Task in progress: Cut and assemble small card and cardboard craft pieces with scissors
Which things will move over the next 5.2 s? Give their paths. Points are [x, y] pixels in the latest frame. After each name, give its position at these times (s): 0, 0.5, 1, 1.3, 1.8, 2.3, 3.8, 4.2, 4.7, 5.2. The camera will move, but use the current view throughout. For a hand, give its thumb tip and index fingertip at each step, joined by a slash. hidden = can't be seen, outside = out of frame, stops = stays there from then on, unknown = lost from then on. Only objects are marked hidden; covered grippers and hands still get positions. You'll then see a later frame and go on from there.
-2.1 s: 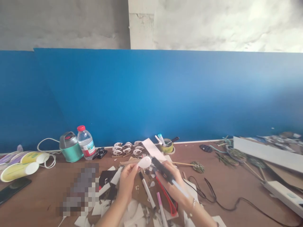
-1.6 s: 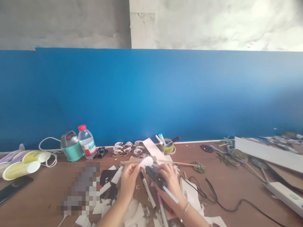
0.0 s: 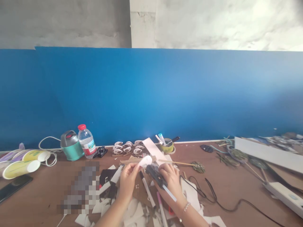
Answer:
black hot glue gun: [155, 175] [155, 176] [155, 176] [161, 170] [188, 166] stops
right hand: [159, 178]/[158, 178] [157, 179]/[157, 180] [159, 178]/[158, 179] [168, 172]/[165, 171] [200, 174]/[192, 166] [156, 181]/[152, 183] [152, 166]/[149, 167] [151, 167]/[149, 169] [151, 167]/[148, 171] [151, 168]/[147, 168]

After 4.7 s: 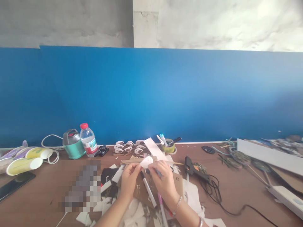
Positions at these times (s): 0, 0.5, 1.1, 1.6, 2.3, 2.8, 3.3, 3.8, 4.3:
right hand: [152, 167]/[149, 171] [152, 168]/[148, 168] [153, 168]/[150, 170] [152, 168]/[150, 168] [152, 169]/[148, 172] [152, 169]/[148, 172] [152, 170]/[147, 171] [155, 163]/[157, 157] [149, 167]/[152, 159]

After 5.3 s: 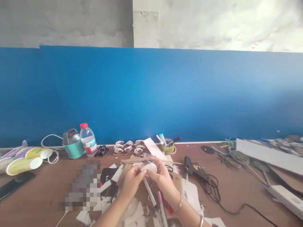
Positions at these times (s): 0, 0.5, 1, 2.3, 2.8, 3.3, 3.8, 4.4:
white oval card piece: [150, 168] [147, 167] [148, 170] [149, 173] [149, 173] [146, 170] [142, 164] [140, 163]
white marker with black ends: [149, 191] [149, 191] [149, 191] [149, 191] [149, 191] [149, 191] [145, 179] [149, 169]
left hand: [146, 169]/[145, 173] [146, 168]/[147, 166] [147, 168]/[147, 170] [148, 172]/[149, 173] [147, 171]/[149, 170] [144, 169]/[146, 168] [139, 164]/[140, 165] [138, 164]/[139, 163]
right hand: [148, 170]/[150, 160] [148, 171]/[148, 161] [152, 175]/[149, 167] [154, 178]/[152, 170] [154, 178]/[151, 169] [156, 176]/[154, 167] [147, 185]/[144, 179] [152, 165]/[151, 172]

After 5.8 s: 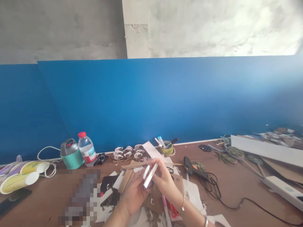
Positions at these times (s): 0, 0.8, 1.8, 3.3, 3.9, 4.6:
white marker with black ends: [150, 177] [170, 180] [161, 184] stops
left hand: [147, 172]/[150, 168] [144, 170]/[144, 170] [146, 172]/[147, 172] stops
right hand: [150, 171]/[152, 165] [159, 165]/[161, 170] [153, 175]/[153, 177] stops

